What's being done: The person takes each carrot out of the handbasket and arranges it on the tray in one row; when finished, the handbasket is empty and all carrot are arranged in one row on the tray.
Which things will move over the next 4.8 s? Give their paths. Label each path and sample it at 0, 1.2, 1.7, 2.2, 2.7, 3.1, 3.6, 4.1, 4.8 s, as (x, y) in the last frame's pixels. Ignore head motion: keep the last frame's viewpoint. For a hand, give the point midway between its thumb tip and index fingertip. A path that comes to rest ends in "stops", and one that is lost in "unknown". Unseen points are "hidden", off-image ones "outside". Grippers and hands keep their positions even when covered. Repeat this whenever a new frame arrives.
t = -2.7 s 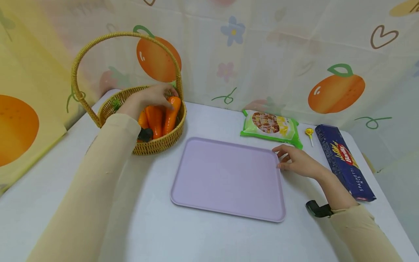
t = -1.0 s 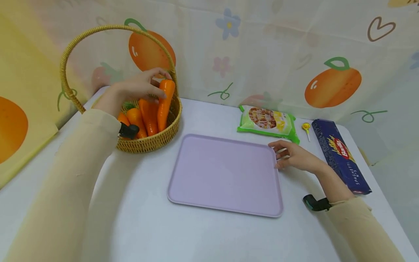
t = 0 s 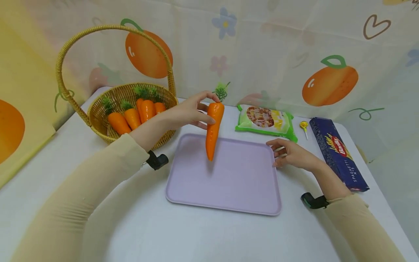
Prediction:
orange carrot with green top: (213, 129) (258, 166) (261, 171) (262, 173) (268, 175) stops
left hand: (213, 112) (258, 148) (260, 156) (262, 157) (260, 158) (260, 155) (255, 135) (239, 108) (192, 85)

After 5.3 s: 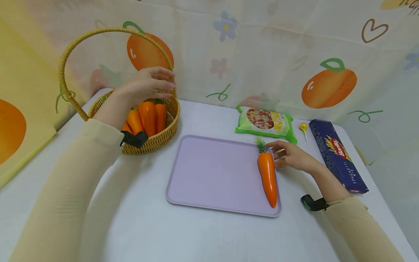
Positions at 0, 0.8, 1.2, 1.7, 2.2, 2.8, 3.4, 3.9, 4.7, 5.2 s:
orange carrot with green top: (149, 118) (149, 118) (149, 118) (149, 118) (150, 118) (151, 118) (154, 117) (153, 107) (188, 112) (209, 130)
left hand: (172, 82) (147, 82) (142, 92) (148, 104) (144, 107) (149, 112) (152, 107) (149, 91) (183, 91) (205, 114)

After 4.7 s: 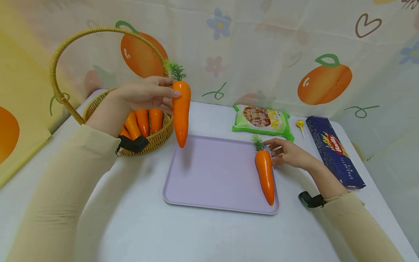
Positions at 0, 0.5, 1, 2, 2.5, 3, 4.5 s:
orange carrot with green top: (181, 111) (203, 129) (214, 143) (243, 169) (247, 174) (248, 175) (250, 176)
left hand: (178, 91) (200, 113) (211, 127) (241, 154) (244, 160) (244, 162) (230, 145)

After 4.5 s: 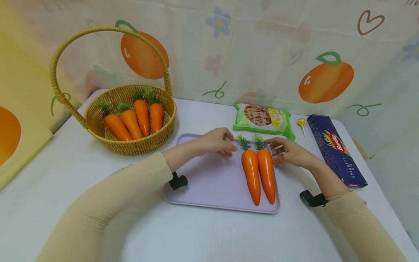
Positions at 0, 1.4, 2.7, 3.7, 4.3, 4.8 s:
left hand: (231, 145) (181, 85) (147, 77) (155, 103) (160, 110) (162, 111)

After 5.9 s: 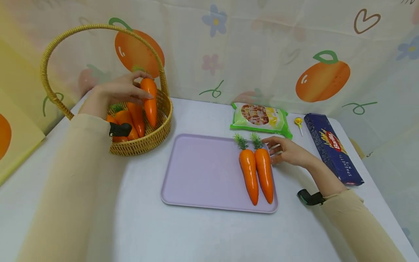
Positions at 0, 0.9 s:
orange carrot with green top: (150, 102) (161, 95)
left hand: (151, 89) (159, 80)

